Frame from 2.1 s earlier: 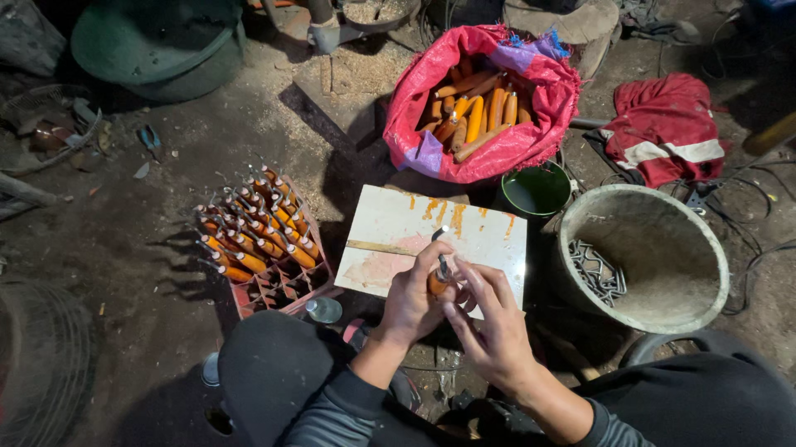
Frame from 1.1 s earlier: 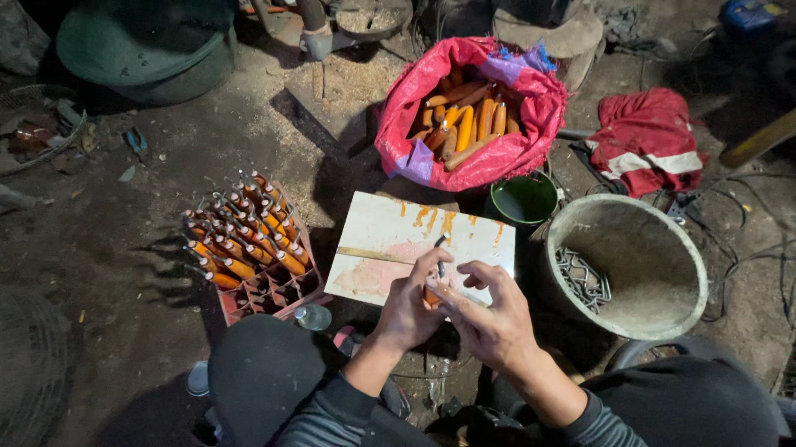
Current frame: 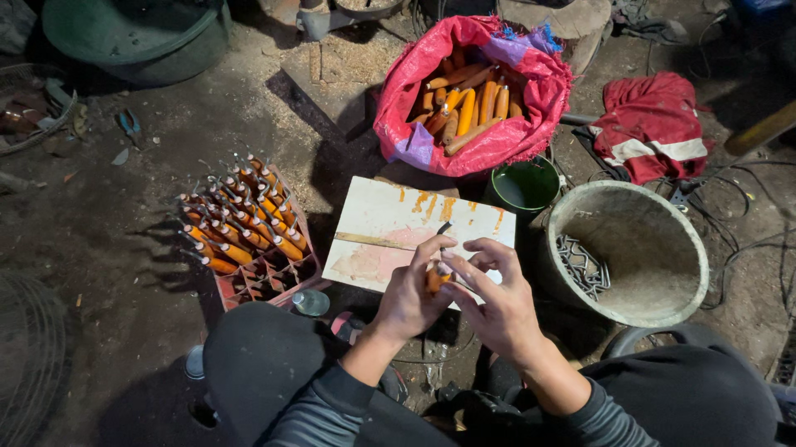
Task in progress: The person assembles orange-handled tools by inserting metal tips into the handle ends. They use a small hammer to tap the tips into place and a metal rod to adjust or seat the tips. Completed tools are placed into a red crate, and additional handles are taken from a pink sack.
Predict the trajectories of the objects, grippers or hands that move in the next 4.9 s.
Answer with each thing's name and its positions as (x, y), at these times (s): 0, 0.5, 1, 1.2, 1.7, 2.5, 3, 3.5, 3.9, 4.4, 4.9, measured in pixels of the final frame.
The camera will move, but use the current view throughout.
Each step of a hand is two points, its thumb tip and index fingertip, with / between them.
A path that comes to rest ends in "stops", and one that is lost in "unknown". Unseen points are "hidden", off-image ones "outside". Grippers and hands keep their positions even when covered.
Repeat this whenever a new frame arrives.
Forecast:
orange-handled tool with metal tip: (437, 277) (434, 268) (430, 261) (444, 243) (448, 244) (379, 255) (204, 244) (252, 258) (260, 261) (264, 256) (264, 255)
left hand: (461, 282)/(446, 237) (460, 277)/(438, 227) (433, 243)/(398, 200) (427, 243)/(393, 201) (421, 249)/(407, 223) (380, 237)/(374, 239) (201, 238)/(182, 232) (254, 257)/(239, 249) (264, 259)/(250, 252) (270, 259)/(259, 249) (271, 258)/(259, 249)
right hand: (453, 288)/(449, 257) (456, 283)/(471, 242) (428, 275)/(417, 262) (448, 253)/(431, 261) (475, 241)/(435, 261) (391, 304)/(394, 306) (416, 307)/(423, 285) (440, 305)/(452, 285) (451, 308)/(451, 284) stops

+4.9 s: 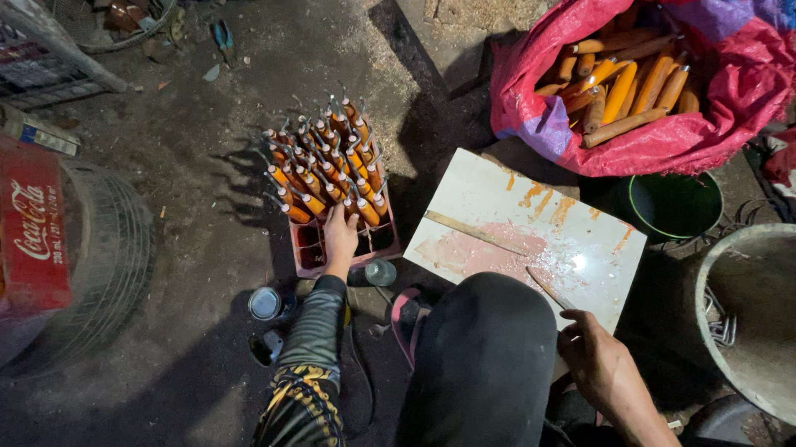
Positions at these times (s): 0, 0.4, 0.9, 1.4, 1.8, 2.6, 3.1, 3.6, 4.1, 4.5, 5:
orange handle with metal ferrule: hidden hidden hidden hidden hidden (680, 142) (531, 322) (570, 331) (559, 299) (511, 280) (516, 317)
bent metal tip: hidden hidden hidden hidden hidden hidden hidden hidden hidden outside (566, 301)
left hand: (355, 215)/(345, 202) (355, 217)/(340, 206) (393, 157)/(386, 145) (624, 50)/(617, 49) (637, 50)/(615, 50) (735, 56)/(771, 72) (572, 281)/(561, 291) (596, 344)/(580, 319) (570, 310)/(565, 275) (535, 283)/(517, 265) (548, 297)/(544, 289)
right hand: (563, 344)/(567, 316) (563, 337)/(574, 323) (635, 305)/(671, 318) (628, 337)/(642, 322) (638, 340)/(654, 324) (719, 317)/(736, 304) outside (692, 294)/(695, 293) (736, 287)/(742, 282) outside (572, 302)/(573, 297)

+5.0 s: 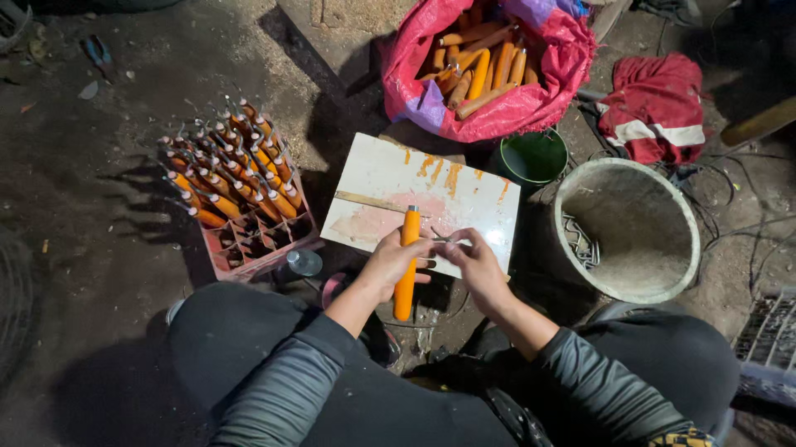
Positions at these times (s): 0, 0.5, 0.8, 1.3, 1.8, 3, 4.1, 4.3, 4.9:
orange handle with metal ferrule: (407, 263) (417, 266) (394, 240) (388, 236) (345, 248) (389, 287) (373, 280) stops
bent metal tip: (444, 241) (420, 239) (406, 238) hidden hidden hidden hidden hidden hidden
thin wooden mixing stick: (438, 233) (438, 233) (455, 245) (467, 237) (438, 232) (433, 252) (427, 265) (409, 264) (408, 260)
left hand: (428, 238)/(426, 235) (441, 245)/(441, 241) (411, 217)/(407, 217) (405, 212)/(403, 214) (351, 223)/(348, 225) (393, 264)/(390, 265) (375, 255)/(372, 254) stops
right hand: (449, 241)/(450, 238) (442, 252)/(433, 249) (470, 255)/(476, 246) (476, 257)/(480, 247) (449, 260)/(444, 248) (443, 280)/(433, 255) (435, 289)/(425, 252) (422, 284)/(418, 271) (428, 269)/(428, 266)

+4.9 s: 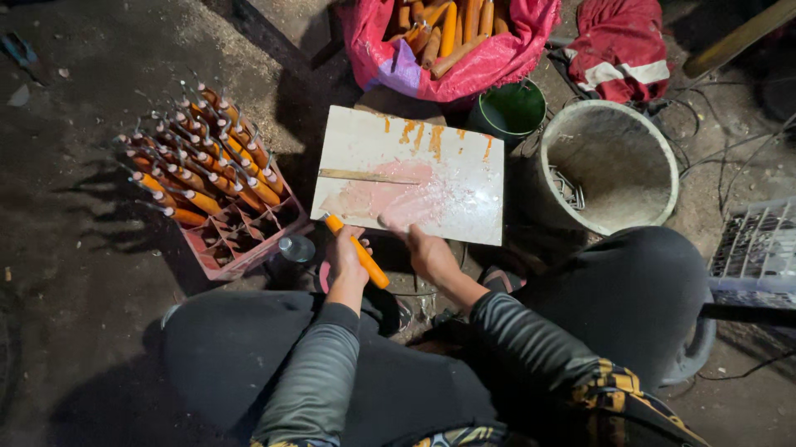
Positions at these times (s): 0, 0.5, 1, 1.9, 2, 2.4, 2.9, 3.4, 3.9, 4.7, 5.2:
orange handle with metal ferrule: (356, 251) (357, 251) (352, 250) (382, 270) stops
thin wooden mixing stick: (394, 228) (408, 204) (421, 200) (416, 210) (415, 212) (415, 219) (420, 207) (418, 211) (422, 209) (415, 217) (420, 213)
left hand: (354, 226)/(357, 226) (357, 227)/(358, 227) (352, 227)/(352, 227) (380, 246)/(379, 246) (380, 246)/(379, 245) (380, 246)/(379, 246) (382, 245)/(381, 245) stops
right hand: (416, 233)/(415, 231) (420, 225)/(412, 207) (432, 216)/(433, 212) (436, 241)/(428, 214) (439, 243)/(434, 217) (430, 235)/(435, 239) (434, 226)/(438, 228) (438, 246)/(432, 222) (439, 235)/(435, 222) (427, 228)/(431, 240) (432, 226)/(435, 235)

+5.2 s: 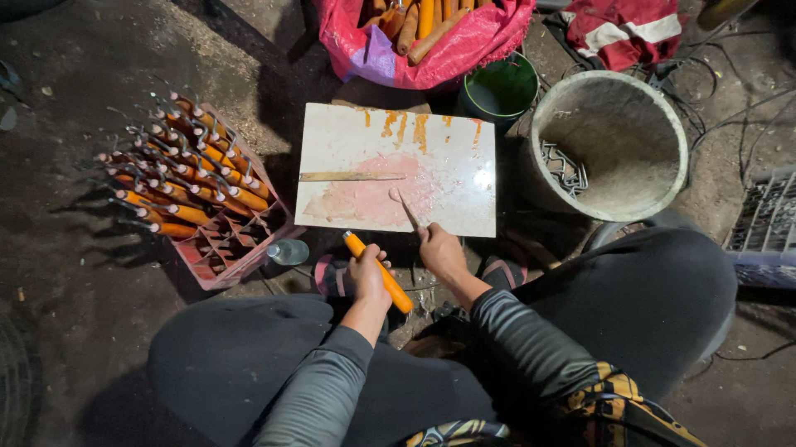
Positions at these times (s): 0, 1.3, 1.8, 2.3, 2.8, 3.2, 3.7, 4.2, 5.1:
orange handle with metal ferrule: (378, 272) (304, 192) (299, 191) (294, 178) (305, 170) (304, 171) (303, 174) (281, 187) (281, 187)
thin wooden mixing stick: (409, 214) (454, 181) (416, 195) (454, 199) (480, 192) (455, 206) (434, 224) (444, 184) (409, 186)
flat wooden spatula stick: (352, 176) (347, 168) (339, 143) (336, 123) (348, 111) (342, 114) (337, 112) (311, 124) (303, 121)
left hand: (375, 244)/(373, 247) (316, 196)/(303, 190) (314, 202)/(297, 198) (310, 188)/(295, 186) (320, 180)/(306, 178) (317, 182)/(305, 181) (319, 184)/(303, 183) (297, 197)/(284, 197) (297, 191)/(280, 195)
right hand: (422, 227)/(427, 235) (466, 202)/(467, 199) (431, 218)/(428, 211) (469, 215)/(464, 221) (485, 219)/(488, 213) (462, 228)/(463, 231) (448, 246)/(448, 247) (458, 201)/(462, 200) (423, 209)/(429, 186)

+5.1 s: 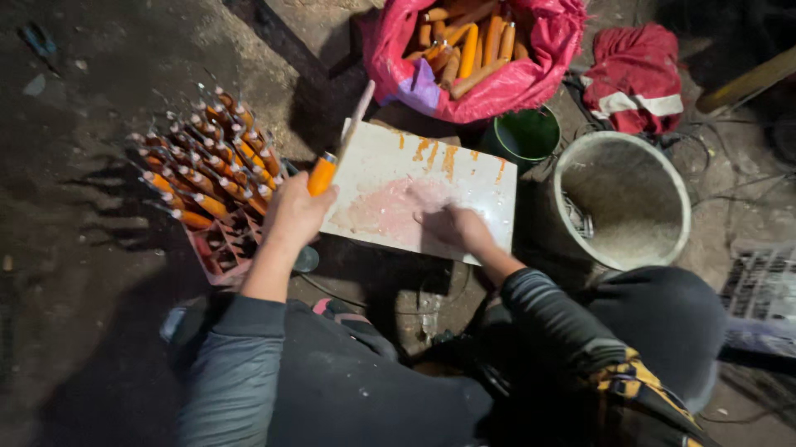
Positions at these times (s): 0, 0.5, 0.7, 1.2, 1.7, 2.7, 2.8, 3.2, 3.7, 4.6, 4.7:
orange handle with metal ferrule: (320, 179) (322, 171) (315, 175) (315, 175) (321, 171) (317, 165) (317, 163) (319, 161) (326, 161) (358, 158) (360, 159)
thin wooden mixing stick: (429, 201) (419, 205) (437, 181) (406, 201) (414, 196) (404, 189) (400, 196) (400, 191) (412, 193) (437, 220) (433, 224)
flat wooden spatula stick: (354, 120) (355, 112) (348, 119) (347, 119) (355, 117) (349, 108) (349, 107) (352, 104) (360, 104) (393, 103) (395, 102)
left hand: (337, 186)/(316, 187) (339, 179)/(318, 180) (331, 185)/(315, 187) (330, 185)/(314, 187) (337, 179)/(320, 179) (329, 173)/(315, 173) (330, 174)/(313, 174) (332, 175)/(317, 175) (337, 173)/(322, 171) (372, 173)/(355, 170) (372, 173)/(355, 170)
right hand: (440, 225)/(448, 205) (438, 220)/(440, 214) (448, 193)/(450, 196) (435, 217)/(431, 208) (431, 217)/(434, 206) (426, 206)/(422, 194) (423, 211)/(414, 200) (426, 212)/(421, 202) (436, 206)/(436, 196) (462, 245)/(452, 226) (457, 248)/(447, 230)

